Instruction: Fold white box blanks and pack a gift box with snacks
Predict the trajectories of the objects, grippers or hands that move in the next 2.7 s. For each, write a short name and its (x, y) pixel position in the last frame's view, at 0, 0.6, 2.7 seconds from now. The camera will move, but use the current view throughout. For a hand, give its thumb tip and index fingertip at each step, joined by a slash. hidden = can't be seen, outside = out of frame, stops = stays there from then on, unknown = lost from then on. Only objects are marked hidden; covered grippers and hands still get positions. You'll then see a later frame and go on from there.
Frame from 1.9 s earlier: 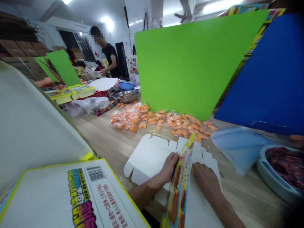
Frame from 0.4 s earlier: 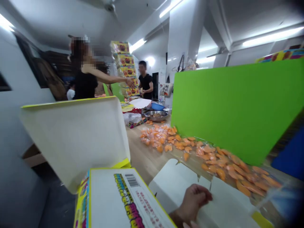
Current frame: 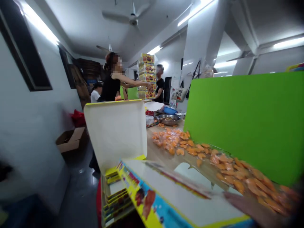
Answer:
printed gift box with yellow flaps: (141, 165) (139, 138) outside

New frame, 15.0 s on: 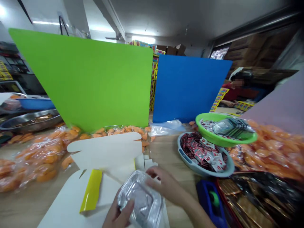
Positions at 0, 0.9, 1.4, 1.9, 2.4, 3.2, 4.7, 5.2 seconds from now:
stack of foil trays: (140, 199) (174, 211) (175, 203) (173, 198) (166, 198) (182, 226) outside outside
single foil tray: hidden hidden hidden hidden (189, 178) (192, 184) stops
red and white sachet: hidden hidden hidden hidden hidden (214, 150) (190, 183) (190, 183)
left hand: (136, 195)/(132, 185) (174, 205)/(164, 181) (173, 200)/(166, 177) (171, 197)/(164, 174) (166, 194)/(158, 176) (183, 223)/(177, 190) (188, 225)/(187, 202) outside/(187, 205)
right hand: (148, 176)/(148, 169) (179, 215)/(178, 224) (176, 205)/(173, 209) (173, 200)/(170, 206) (187, 192)/(182, 190) (207, 154)/(204, 151) unknown

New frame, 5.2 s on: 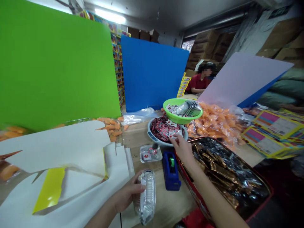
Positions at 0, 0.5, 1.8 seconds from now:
stack of foil trays: (147, 196) (145, 196) (136, 213)
single foil tray: (151, 153) (151, 153) (64, 176)
small dark snack packet: (155, 147) (148, 158) hidden
gold-brown snack packet: hidden (186, 153) (87, 172)
left hand: (145, 187)/(149, 171) (144, 188)/(148, 174) outside/(137, 208)
right hand: (173, 139)/(174, 136) (189, 147)/(191, 146) (105, 165)/(87, 176)

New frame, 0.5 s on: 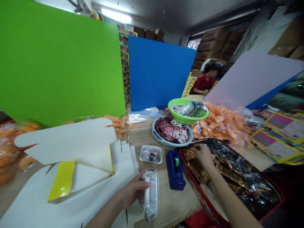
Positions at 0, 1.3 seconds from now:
stack of foil trays: (151, 193) (142, 208)
single foil tray: (151, 154) (91, 165)
gold-brown snack packet: (191, 154) (95, 167)
left hand: (150, 185)/(153, 172) outside/(142, 204)
right hand: (194, 148)/(196, 147) (112, 161)/(96, 171)

